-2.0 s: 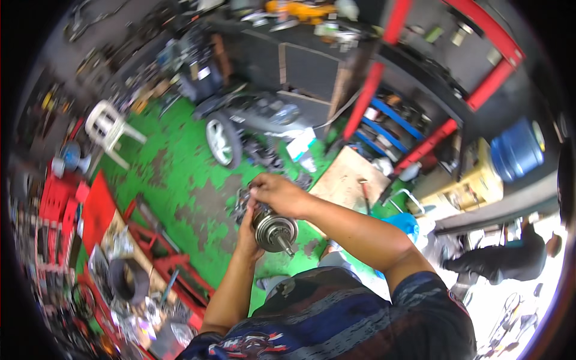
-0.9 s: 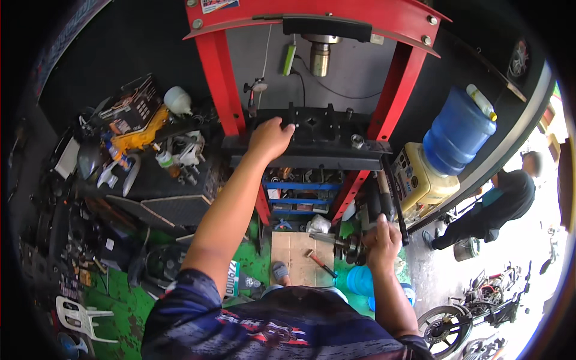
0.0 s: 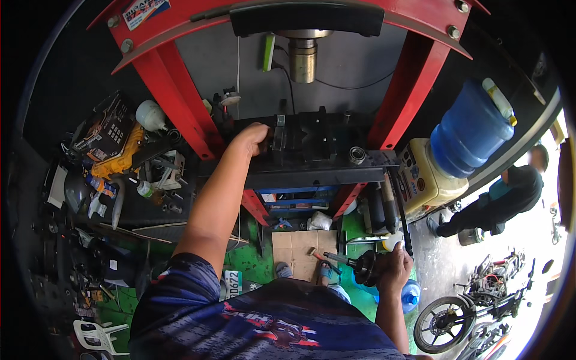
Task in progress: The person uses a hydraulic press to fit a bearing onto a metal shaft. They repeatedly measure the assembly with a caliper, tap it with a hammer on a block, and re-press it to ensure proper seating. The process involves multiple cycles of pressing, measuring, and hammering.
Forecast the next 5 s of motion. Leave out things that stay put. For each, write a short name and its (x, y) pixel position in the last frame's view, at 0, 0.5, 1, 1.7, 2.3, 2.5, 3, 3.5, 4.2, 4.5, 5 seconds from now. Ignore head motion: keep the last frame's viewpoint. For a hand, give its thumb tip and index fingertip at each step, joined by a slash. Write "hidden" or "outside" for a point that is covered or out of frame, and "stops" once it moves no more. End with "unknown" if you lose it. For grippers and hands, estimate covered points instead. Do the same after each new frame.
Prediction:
steel crankshaft with bearing and connecting rod: (366, 267) (371, 256) (381, 250) (388, 250) (387, 236) (386, 203) (298, 113) (290, 112) (296, 113) stops
black notched steel press block: (280, 137) (287, 127) (287, 127) (287, 127) (287, 127) (287, 127) (287, 127) (290, 129) (291, 134) stops
left hand: (272, 131)/(276, 132) (255, 133)/(255, 133) (318, 125)/(299, 126) (324, 124)/(309, 119) (316, 118)/(300, 119) (297, 96)/(280, 111) (282, 167)/(265, 151) (305, 153)/(291, 149) (302, 152)/(287, 147) (290, 163)/(272, 154) (245, 211)/(234, 203)
right hand: (401, 243)/(388, 263) (402, 228)/(393, 251) (409, 221)/(401, 244) (414, 221)/(407, 245) (418, 194)/(416, 222) (421, 150)/(419, 183) (327, 68)/(323, 98) (307, 80)/(306, 102) (300, 99)/(298, 86) (303, 107)/(301, 91) (306, 110)/(305, 96)

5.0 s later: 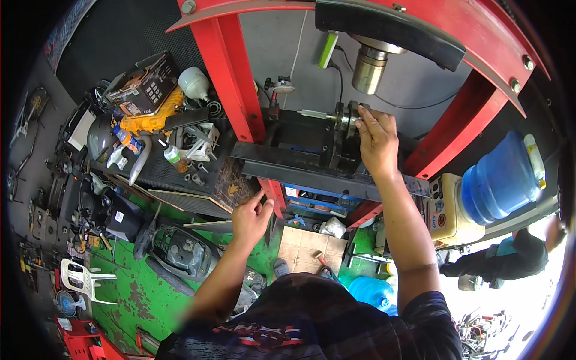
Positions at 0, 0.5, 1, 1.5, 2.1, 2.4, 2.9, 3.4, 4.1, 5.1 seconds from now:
left hand: (270, 202)/(261, 191) (263, 217)/(256, 209) (265, 227)/(259, 218) (260, 233)/(254, 226) (244, 234)/(240, 229) (238, 243)/(233, 241) (232, 267)/(234, 275) (223, 271)/(223, 277) (224, 276)/(225, 280) (240, 258)/(240, 257)
right hand: (358, 121)/(360, 107) (356, 132)/(363, 125) (348, 143)/(356, 139) (352, 136)/(359, 136) (366, 123)/(372, 120) (366, 123)/(371, 120) (368, 115)/(374, 114) (369, 105)/(372, 106) (370, 104)/(379, 104) (362, 116)/(367, 118)

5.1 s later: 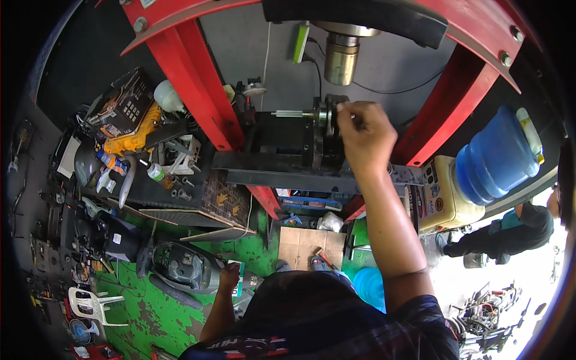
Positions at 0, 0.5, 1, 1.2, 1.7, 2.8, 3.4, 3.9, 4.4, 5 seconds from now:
steel crankshaft with bearing and connecting rod: (331, 115) (331, 113) (334, 113) (327, 116) (324, 119) (185, 287) (161, 267) (142, 261) (132, 250) (148, 239)
silver vernier caliper: hidden hidden hidden hidden hidden hidden (200, 131) (145, 142) (139, 205) (209, 181)
left hand: (238, 265)/(239, 265) (258, 243)/(253, 236) (256, 244)/(250, 237) (250, 247)/(244, 241) (255, 246)/(249, 231) (167, 295)/(173, 278) (144, 273)/(151, 259) (126, 269)/(129, 251) (119, 254)/(118, 234) (120, 246)/(130, 219)
right hand: (341, 109)/(347, 110) (336, 132)/(343, 128) (332, 109)/(344, 97) (317, 100)/(328, 107) (353, 80)/(352, 108) (182, 149)/(185, 133) (190, 128)/(194, 124) (141, 150)/(156, 152) (147, 240)/(154, 224) (206, 221)/(218, 210)

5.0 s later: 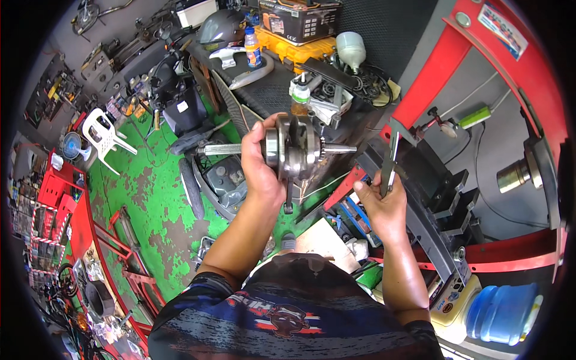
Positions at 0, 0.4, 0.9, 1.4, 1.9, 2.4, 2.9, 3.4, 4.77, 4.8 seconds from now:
steel crankshaft with bearing and connecting rod: (292, 148) (328, 146) (346, 156) (375, 184) (380, 191) (383, 190) (382, 191) (385, 191) stops
silver vernier caliper: (392, 162) (376, 172) (425, 201) (413, 182) (413, 183) (412, 179) (414, 180) (417, 180) (421, 186) (421, 186)
left hand: (253, 126)/(286, 115) (288, 125)/(337, 115) (311, 125)/(353, 123) (352, 140)/(383, 155) (359, 147)/(386, 168) (358, 150)/(388, 170) (359, 149)/(388, 168) (356, 151)/(389, 169) stops
right hand: (356, 185)/(374, 187) (340, 191)/(353, 191) (413, 219)/(405, 217) (428, 207)/(438, 183) (426, 212)/(433, 175) (429, 207)/(436, 170) (427, 208)/(439, 170) (429, 209)/(442, 170) (435, 214)/(450, 174) (435, 215)/(450, 175)

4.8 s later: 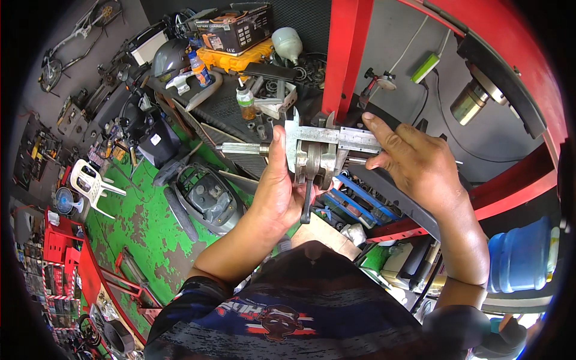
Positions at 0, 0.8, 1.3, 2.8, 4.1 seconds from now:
steel crankshaft with bearing and connecting rod: (314, 158) (312, 165) (311, 169) (319, 174) (315, 183)
silver vernier caliper: (342, 138) (340, 144) (340, 147) (350, 145) (343, 153)
left hand: (264, 129)/(316, 133) (260, 135)/(314, 137) (260, 139)/(314, 141) (288, 138)/(321, 145) (276, 152)/(313, 154)
right hand: (374, 164)/(367, 115) (371, 171)/(362, 122) (371, 173)/(363, 127) (360, 165)/(380, 148) (370, 180)/(371, 142)

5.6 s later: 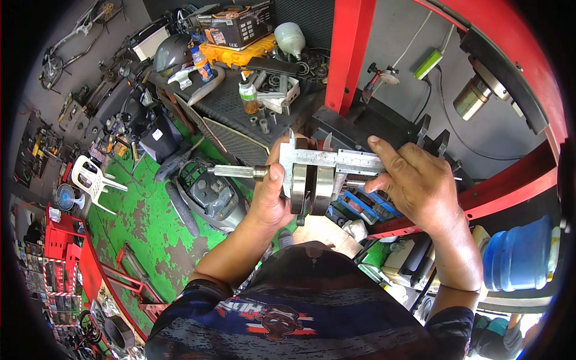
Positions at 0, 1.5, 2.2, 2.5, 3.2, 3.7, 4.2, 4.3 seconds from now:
steel crankshaft with bearing and connecting rod: (311, 182) (194, 231) (204, 220) (209, 200) (247, 174) (274, 192) (297, 250) (301, 259)
silver vernier caliper: (342, 160) (276, 87) (276, 87) (276, 87) (276, 87) (276, 87) hidden hidden
flat rectangular steel plate: hidden (267, 68) (272, 68) (284, 53) (265, 154) (292, 185) (311, 247) (314, 257)
left hand: (271, 169)/(306, 141) (172, 230)/(191, 220) (179, 217)/(203, 209) (189, 194)/(204, 190) (250, 163)/(243, 165) (282, 185)/(269, 180) (304, 249)/(291, 239) (308, 258)/(294, 249)
right hand: (371, 188)/(377, 143) (279, 80)/(283, 64) (282, 80)/(291, 62) (282, 70)/(294, 58) (267, 156)/(278, 145) (295, 185)/(304, 179) (318, 244)/(317, 246) (327, 254)/(322, 256)

